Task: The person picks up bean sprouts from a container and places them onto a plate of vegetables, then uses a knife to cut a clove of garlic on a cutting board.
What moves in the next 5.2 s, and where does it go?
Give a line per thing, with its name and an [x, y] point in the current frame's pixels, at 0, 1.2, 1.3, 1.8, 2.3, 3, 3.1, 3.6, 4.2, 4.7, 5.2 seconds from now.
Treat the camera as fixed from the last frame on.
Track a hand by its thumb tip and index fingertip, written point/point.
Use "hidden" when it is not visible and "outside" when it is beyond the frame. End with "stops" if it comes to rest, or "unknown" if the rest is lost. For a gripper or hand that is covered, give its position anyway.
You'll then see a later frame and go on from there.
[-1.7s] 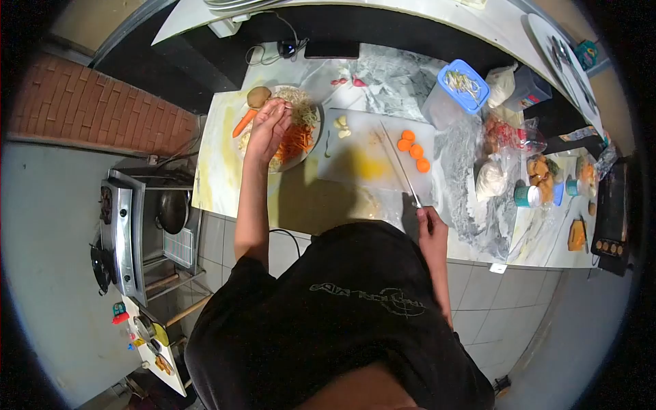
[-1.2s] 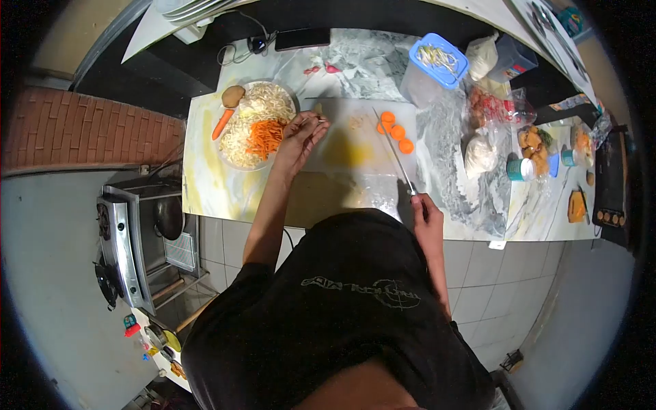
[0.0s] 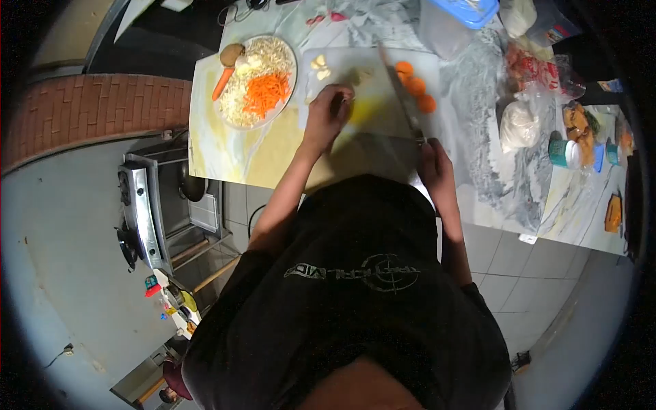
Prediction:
long kitchen knife: [403, 100] [374, 136] [373, 136] [372, 136] [372, 135] [390, 109] [403, 103] [455, 125] [403, 97] stops
white bean sprout: [346, 95] hidden hidden hidden hidden hidden hidden outside hidden hidden hidden
left hand: [347, 100]/[347, 92] [348, 96]/[343, 88] [347, 96]/[343, 88] [348, 97]/[343, 91] [348, 97]/[344, 90] [326, 75]/[326, 71] [323, 48]/[326, 44] outside [269, 33]/[270, 25] [257, 43]/[260, 36] [257, 41]/[261, 40]
right hand: [422, 146]/[418, 142] [400, 180]/[395, 157] [399, 181]/[394, 158] [398, 182]/[394, 159] [400, 181]/[392, 157] [412, 162]/[411, 139] [417, 166]/[419, 143] [445, 187]/[456, 166] [421, 155]/[421, 133] stops

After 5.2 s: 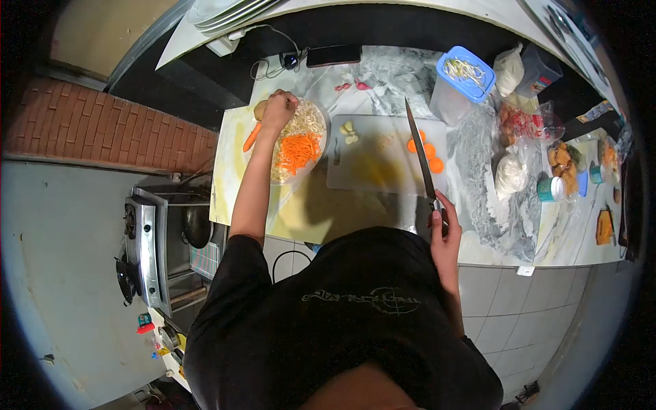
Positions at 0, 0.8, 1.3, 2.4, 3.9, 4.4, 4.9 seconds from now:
long kitchen knife: [423, 162] [421, 163] [414, 171] [393, 185] [402, 183] [439, 167] [442, 172]
white bean sprout: hidden [288, 100] [365, 158] [369, 163] hidden [421, 64] hidden
left hand: [292, 101]/[295, 100] [288, 105]/[292, 94] [358, 163]/[365, 155] [369, 168]/[366, 160] [357, 158]/[355, 156] [410, 64]/[410, 55] [426, 54]/[425, 43]
right hand: [436, 209]/[437, 191] [434, 210]/[434, 192] [428, 214]/[428, 195] [416, 219]/[411, 200] [422, 217]/[419, 200] [441, 212]/[445, 193] [447, 218]/[450, 199]

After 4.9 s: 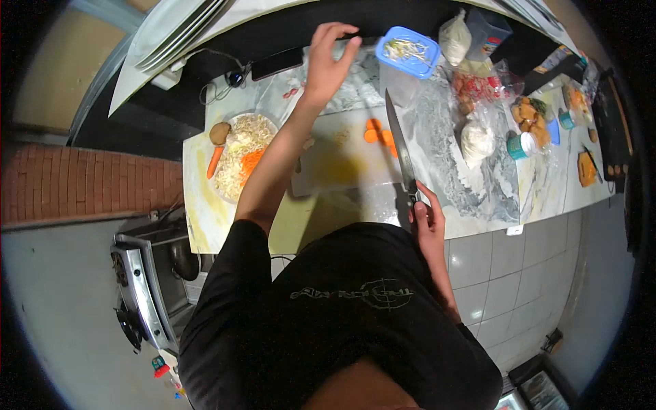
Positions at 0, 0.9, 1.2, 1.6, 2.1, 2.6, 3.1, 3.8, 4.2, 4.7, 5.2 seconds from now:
long kitchen knife: [403, 156] [372, 158] [365, 159] [364, 160] [373, 171] [357, 174] [355, 176] [353, 180] [350, 179] [355, 168] [355, 157]
white bean sprout: hidden hidden [236, 137] hidden hidden hidden [329, 165] [332, 164] [332, 164] [321, 163] [319, 164]
left hand: [361, 42]/[358, 31] [245, 129]/[243, 129] [238, 136]/[239, 134] [273, 155]/[269, 156] [325, 168]/[329, 159] [329, 170]/[325, 156] [326, 172]/[326, 164] [326, 173]/[329, 164] [326, 173]/[328, 164] [317, 168]/[317, 162] [317, 170]/[316, 164]
right hand: [417, 200]/[417, 181] [395, 197]/[390, 177] [391, 196]/[384, 178] [389, 197]/[383, 179] [396, 208]/[392, 191] [388, 208]/[381, 191] [390, 208]/[381, 192] [388, 208]/[377, 194] [385, 207]/[373, 191] [391, 197]/[376, 179] [391, 188]/[379, 168]

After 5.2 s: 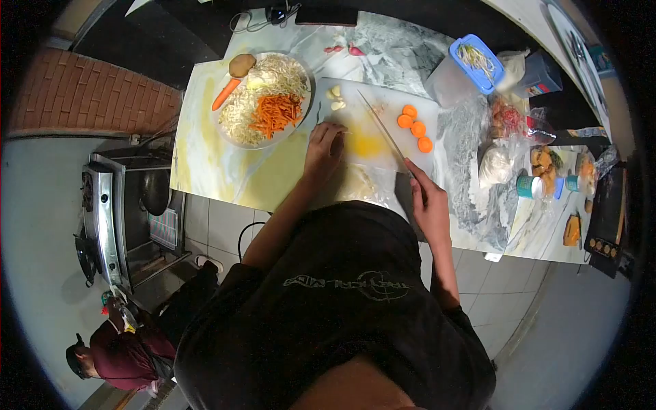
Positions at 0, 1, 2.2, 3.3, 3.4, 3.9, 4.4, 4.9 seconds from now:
long kitchen knife: [390, 137] [468, 160] [418, 133] [415, 141] [412, 145] [392, 155] [389, 158] [384, 158]
white bean sprout: hidden hidden hidden [316, 75] [340, 94] [349, 115] [356, 134] [357, 135]
left hand: [341, 135]/[344, 129] [482, 45]/[482, 37] [278, 56]/[283, 54] [308, 70]/[309, 62] [333, 94]/[335, 89] [360, 135]/[358, 129] [354, 141]/[351, 130] [355, 138]/[350, 135]
right hand: [415, 180]/[411, 157] [458, 207]/[464, 190] [427, 186]/[427, 168] [424, 189]/[424, 172] [422, 192]/[422, 176] [410, 199]/[408, 180] [409, 201]/[406, 181] [404, 200]/[401, 181]

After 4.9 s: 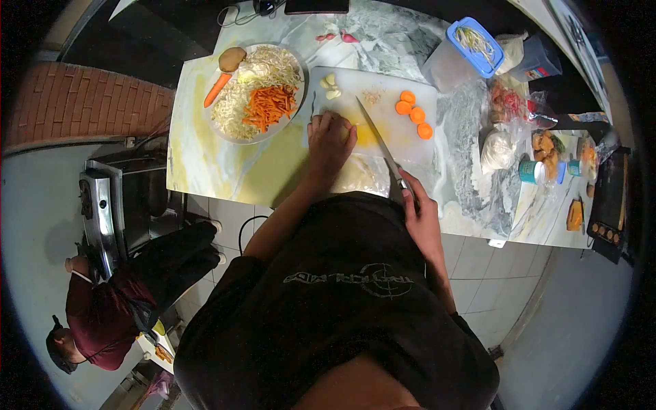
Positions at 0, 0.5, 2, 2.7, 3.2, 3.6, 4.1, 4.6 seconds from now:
long kitchen knife: [383, 147] [380, 150] [383, 138] [381, 142] [421, 130] [440, 142] [415, 132] [384, 127]
white bean sprout: [355, 124] [356, 125] hidden hidden [340, 38] [482, 34] hidden hidden
left hand: [353, 127]/[347, 124] [353, 128]/[347, 125] [349, 124]/[344, 121] [340, 119]/[338, 120] [351, 53]/[345, 51] [482, 33]/[480, 24] [303, 33]/[304, 28] [267, 72]/[269, 62]
right hand: [406, 189]/[402, 169] [406, 191]/[401, 171] [409, 180]/[402, 161] [404, 183]/[399, 164] [425, 180]/[427, 162] [437, 188]/[444, 171] [423, 184]/[424, 166] [405, 177]/[402, 158]

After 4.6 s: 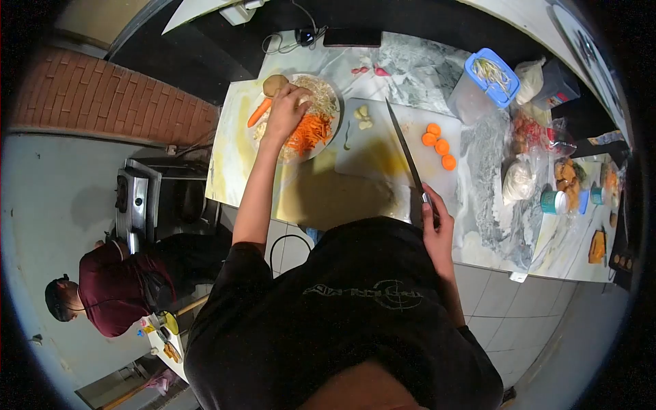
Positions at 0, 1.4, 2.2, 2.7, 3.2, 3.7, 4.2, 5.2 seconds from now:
long kitchen knife: [409, 157] [422, 166] [413, 171] [405, 177] [404, 176] [404, 171] [421, 159] [450, 173]
white bean sprout: hidden [341, 117] [370, 139] [387, 152] [388, 153] [387, 152] [372, 142] hidden
left hand: [306, 100]/[308, 91] [336, 120]/[342, 113] [381, 152]/[380, 141] [384, 154]/[384, 149] [384, 154]/[384, 150] [384, 153]/[384, 149] [372, 143]/[370, 140] [397, 48]/[398, 42]
right hand: [426, 204]/[424, 187] [433, 208]/[433, 192] [430, 216]/[428, 197] [425, 217]/[421, 199] [423, 216]/[419, 198] [424, 206]/[420, 189] [436, 204]/[434, 185] [451, 220]/[456, 200]

